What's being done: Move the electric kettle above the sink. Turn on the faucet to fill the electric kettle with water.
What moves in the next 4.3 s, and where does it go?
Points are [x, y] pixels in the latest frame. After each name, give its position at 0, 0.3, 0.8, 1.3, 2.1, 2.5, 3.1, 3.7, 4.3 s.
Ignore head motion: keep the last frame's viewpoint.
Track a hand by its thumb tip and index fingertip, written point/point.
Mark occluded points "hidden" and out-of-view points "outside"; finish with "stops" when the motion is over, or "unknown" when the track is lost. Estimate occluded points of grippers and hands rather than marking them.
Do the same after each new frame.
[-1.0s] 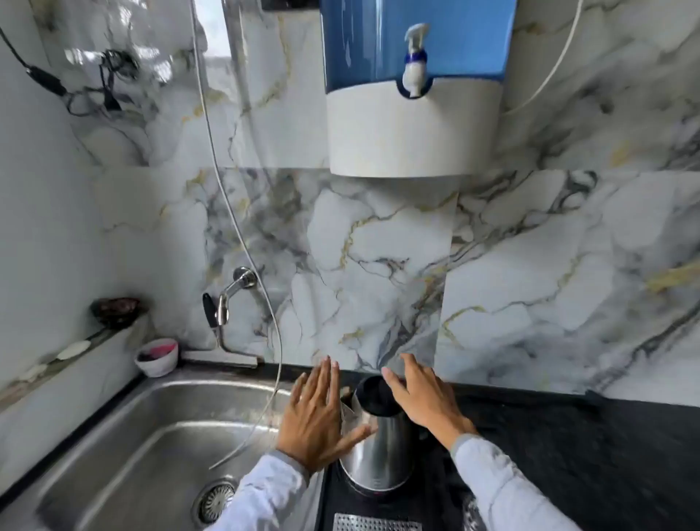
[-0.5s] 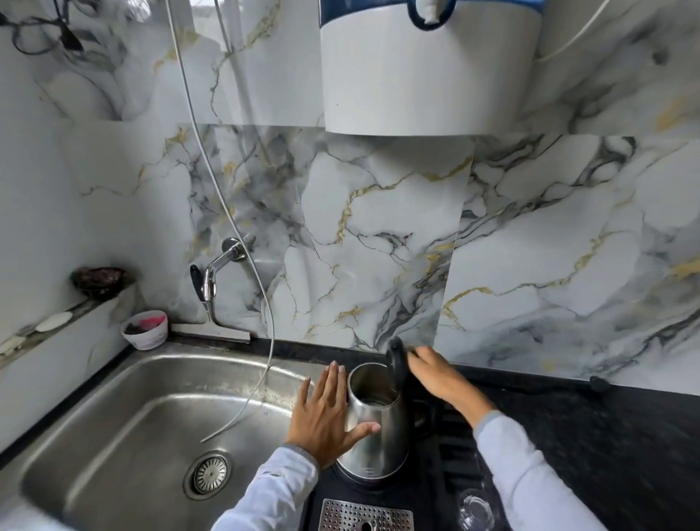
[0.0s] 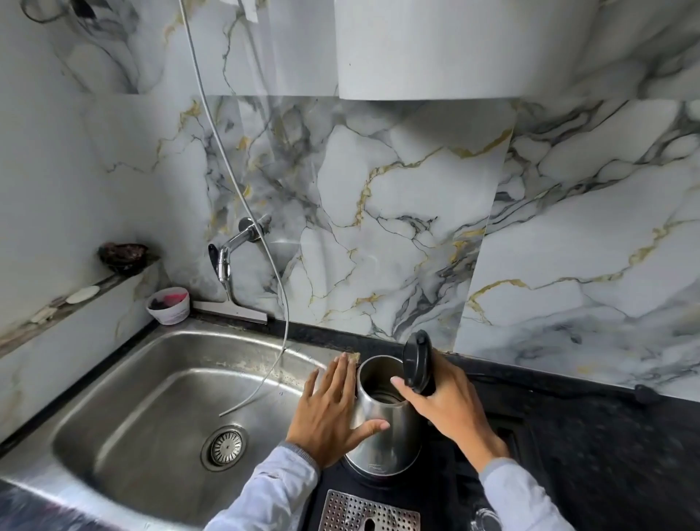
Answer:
steel electric kettle with black lid: [384, 422] [371, 412] [206, 328] [198, 325] [202, 312] [203, 317] stops
left hand: [387, 425]/[352, 359] [374, 415]/[338, 359] [228, 331]/[211, 288] [207, 303]/[203, 285] [227, 267]/[221, 276] [210, 317]/[204, 290] [212, 324]/[204, 300] [212, 272]/[213, 249] [228, 267]/[225, 272]
right hand: [393, 382]/[412, 365] [392, 373]/[411, 372] [254, 296]/[279, 301] [230, 306]/[254, 309] [232, 295]/[251, 294] [230, 298]/[251, 300] stops

